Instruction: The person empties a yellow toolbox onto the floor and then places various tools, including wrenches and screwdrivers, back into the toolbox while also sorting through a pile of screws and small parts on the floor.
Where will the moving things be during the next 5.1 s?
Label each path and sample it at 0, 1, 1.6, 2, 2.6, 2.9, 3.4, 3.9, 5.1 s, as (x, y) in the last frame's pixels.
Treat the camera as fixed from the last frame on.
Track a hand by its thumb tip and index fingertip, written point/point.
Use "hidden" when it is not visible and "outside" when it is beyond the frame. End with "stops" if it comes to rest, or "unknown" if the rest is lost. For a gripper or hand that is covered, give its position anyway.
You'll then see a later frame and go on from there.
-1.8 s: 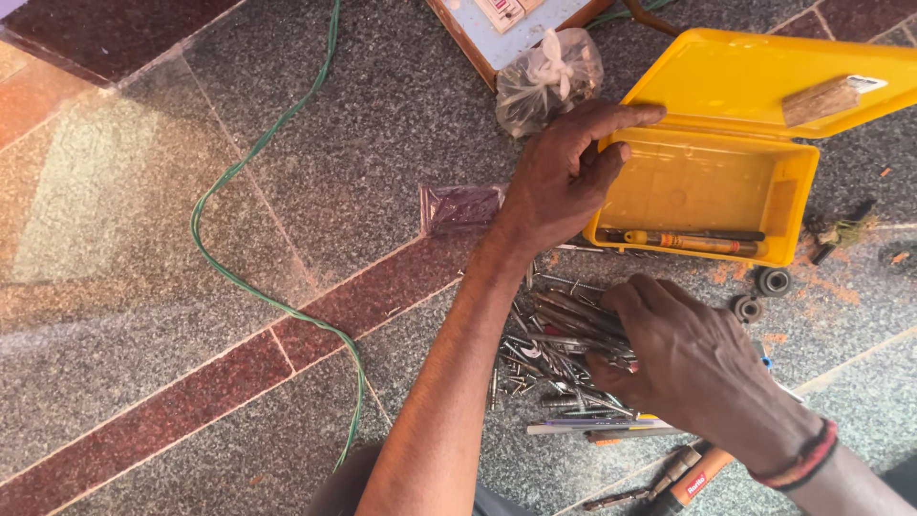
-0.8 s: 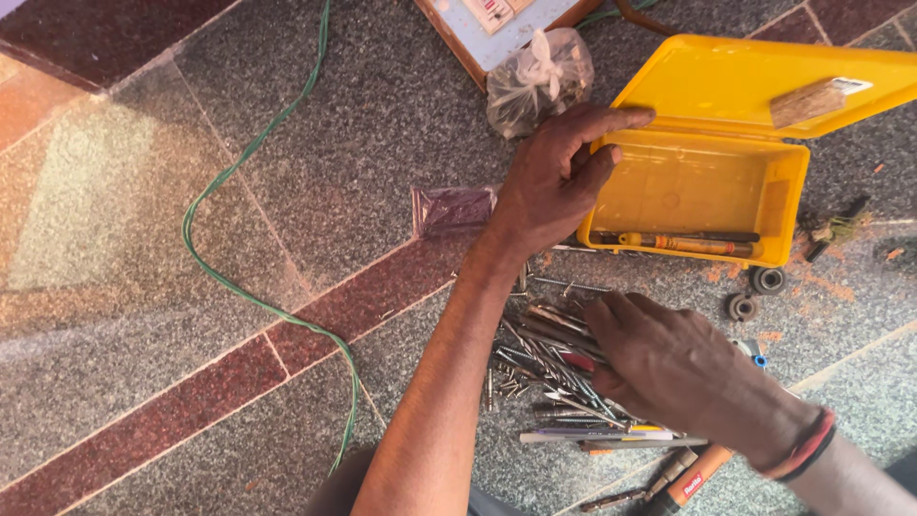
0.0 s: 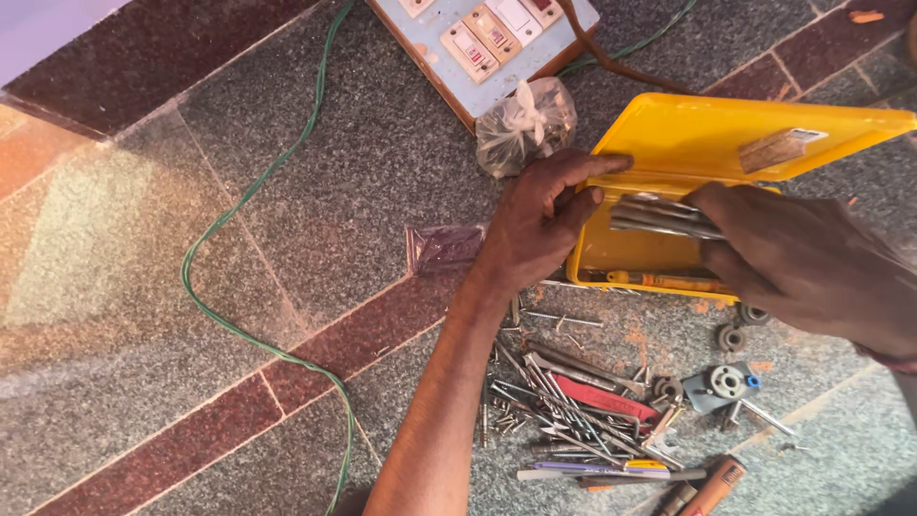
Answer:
bunch of wrenches and long drill bits: (681, 219) (666, 231) (665, 225) (662, 233) (666, 245) stops
red-handled tool bunched with metal bits: (609, 398) (609, 398) (609, 398) (609, 398) (609, 398) (595, 396) (585, 409) (620, 390) (658, 208)
right hand: (711, 256)/(710, 220) (700, 225)/(693, 209) (673, 245)/(666, 229) (685, 217)/(684, 202) (632, 271)/(634, 259) (569, 405)/(576, 353) (583, 420)/(595, 387) (596, 396)/(587, 344) (692, 217)/(698, 200)

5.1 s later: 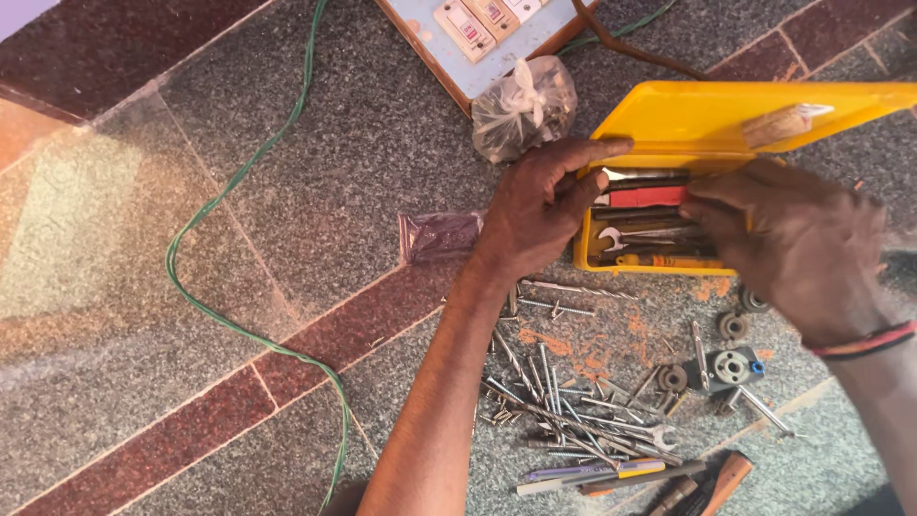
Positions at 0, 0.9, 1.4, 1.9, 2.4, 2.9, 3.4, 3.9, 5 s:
red-handled tool bunched with metal bits: (663, 196) (694, 204) stops
round silver flange nut: (731, 367) (731, 367) (731, 367) (731, 367) (731, 367) (731, 367) (731, 367) (731, 367) (749, 362)
metal plate with blue knob: (726, 370) (726, 370) (726, 370) (770, 371) (732, 361) (732, 361) (743, 359) (734, 352) (734, 352)
right hand: (696, 205)/(703, 187) (720, 265)/(718, 266) (744, 306)/(729, 293) (742, 379)/(753, 351) (613, 251)/(592, 229) (597, 212)/(596, 176) (722, 351)/(724, 317) (773, 340)/(760, 338) (752, 374)/(732, 336)

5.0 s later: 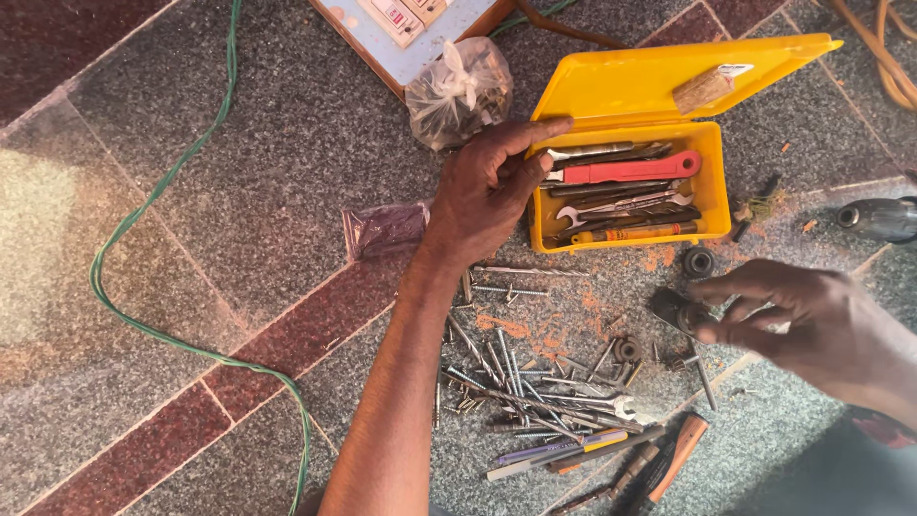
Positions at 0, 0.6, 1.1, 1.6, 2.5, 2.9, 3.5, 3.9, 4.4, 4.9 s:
dark metal ring: (696, 262) (696, 262) hidden hidden (739, 229) (551, 204) (549, 219) (548, 228) stops
round silver flange nut: (696, 318) (710, 282) (554, 196) (560, 209) stops
right hand: (705, 328)/(684, 294) (702, 301)/(692, 266) (563, 213)/(554, 175) (566, 214)/(566, 189) (722, 232)/(741, 232) (567, 208)/(557, 182) (712, 151)/(695, 147) (745, 224)/(754, 212) (581, 375)/(587, 325) (561, 389)/(549, 361)

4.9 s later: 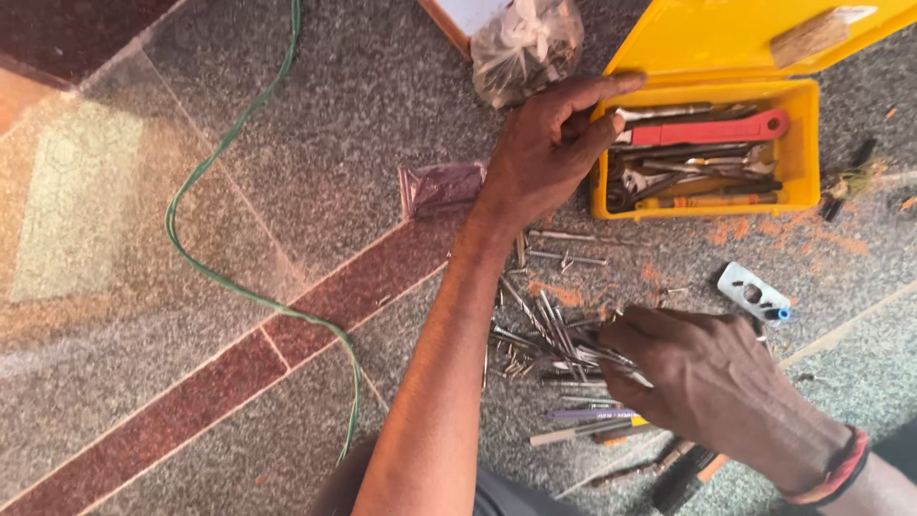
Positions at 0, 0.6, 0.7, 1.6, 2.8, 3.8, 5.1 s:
bunch of steel drill bits: (566, 348) (552, 339) (550, 327) (686, 164) (688, 156) stops
long twist drill bit: (583, 238) (583, 238) (583, 238) (583, 238) (606, 264) (710, 151) hidden
long silver screw: hidden hidden hidden (638, 366) (638, 366) (628, 313) (690, 129)
left hand: (620, 122)/(634, 81) (624, 117)/(641, 73) (622, 117)/(639, 73) (625, 120)/(644, 78) (628, 133)/(637, 81) (618, 134)/(630, 70) (624, 125)/(640, 64)
right hand: (615, 367)/(605, 339) (533, 360)/(563, 309) (547, 346)/(564, 317) (719, 178)/(710, 139) (599, 284)/(609, 244) (615, 311)/(603, 289) (730, 140)/(723, 122)

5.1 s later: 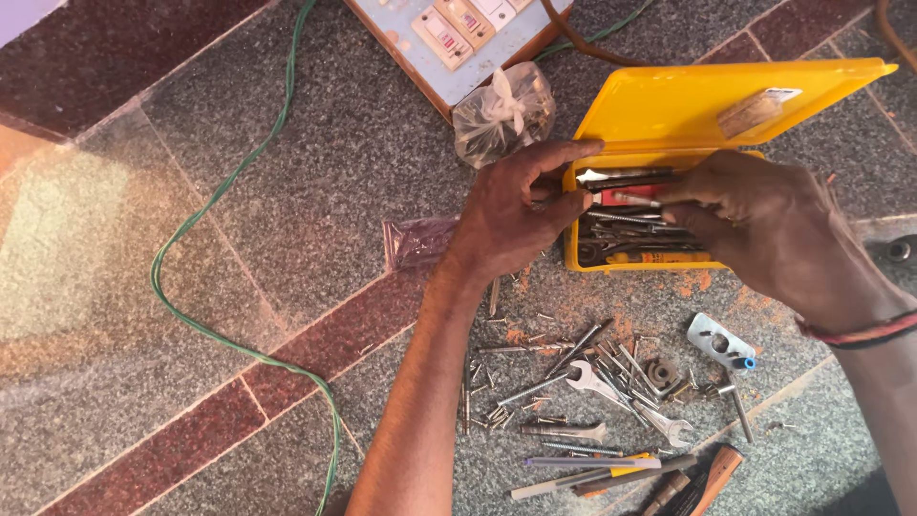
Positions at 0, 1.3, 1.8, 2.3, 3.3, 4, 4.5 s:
long silver screw: (645, 201) (695, 210) stops
silver open-ended wrench: (629, 404) (629, 404) (625, 362) (686, 234) (668, 235) stops
bunch of thin bits and nails: (545, 365) (545, 365) (545, 365) (545, 365) (545, 365) (545, 365) (513, 375)
left hand: (586, 198)/(597, 146) (592, 200)/(593, 151) (595, 201)/(595, 150) (590, 197)/(595, 148) (589, 194)/(595, 142) (589, 195)/(595, 142) (573, 180)/(584, 154)
right hand: (681, 212)/(673, 196) (623, 417)/(654, 350) (633, 357)/(642, 347) (726, 267)/(728, 269) (685, 230)/(674, 212) (686, 218)/(679, 201) (586, 345)/(584, 320)

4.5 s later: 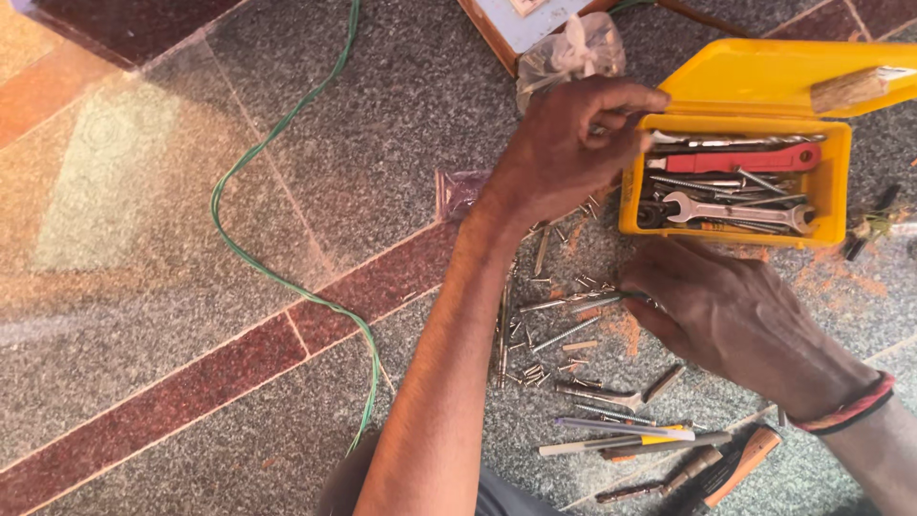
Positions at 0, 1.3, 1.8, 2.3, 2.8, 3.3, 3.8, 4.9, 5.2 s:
yellow plastic toolbox: (741, 146) (741, 146) (741, 146) (741, 146) (741, 146) (741, 146) (774, 130) (767, 146) (781, 142)
metal plate with blue knob: (784, 314) (784, 314) (784, 314) (784, 314) (784, 314) (784, 314) (784, 314) (822, 287) (715, 160)
bunch of thin bits and nails: (587, 307) (525, 303) (590, 307) (732, 153) (733, 151) (755, 155) (769, 151) (769, 151) hidden
left hand: (648, 128)/(664, 102) (647, 115)/(668, 81) (649, 114)/(671, 78) (641, 115)/(666, 68) (570, 164)/(539, 139) (621, 179)/(609, 165) (710, 180)/(708, 156) (674, 146)/(660, 137) (650, 102)/(664, 95)
right hand: (637, 305)/(638, 281) (520, 311)/(535, 298) (581, 312)/(580, 284) (740, 187)/(742, 168) (753, 166)/(753, 140) (792, 167)/(780, 142) (836, 127)/(825, 108) (812, 280)/(802, 277) (735, 142)/(743, 151)

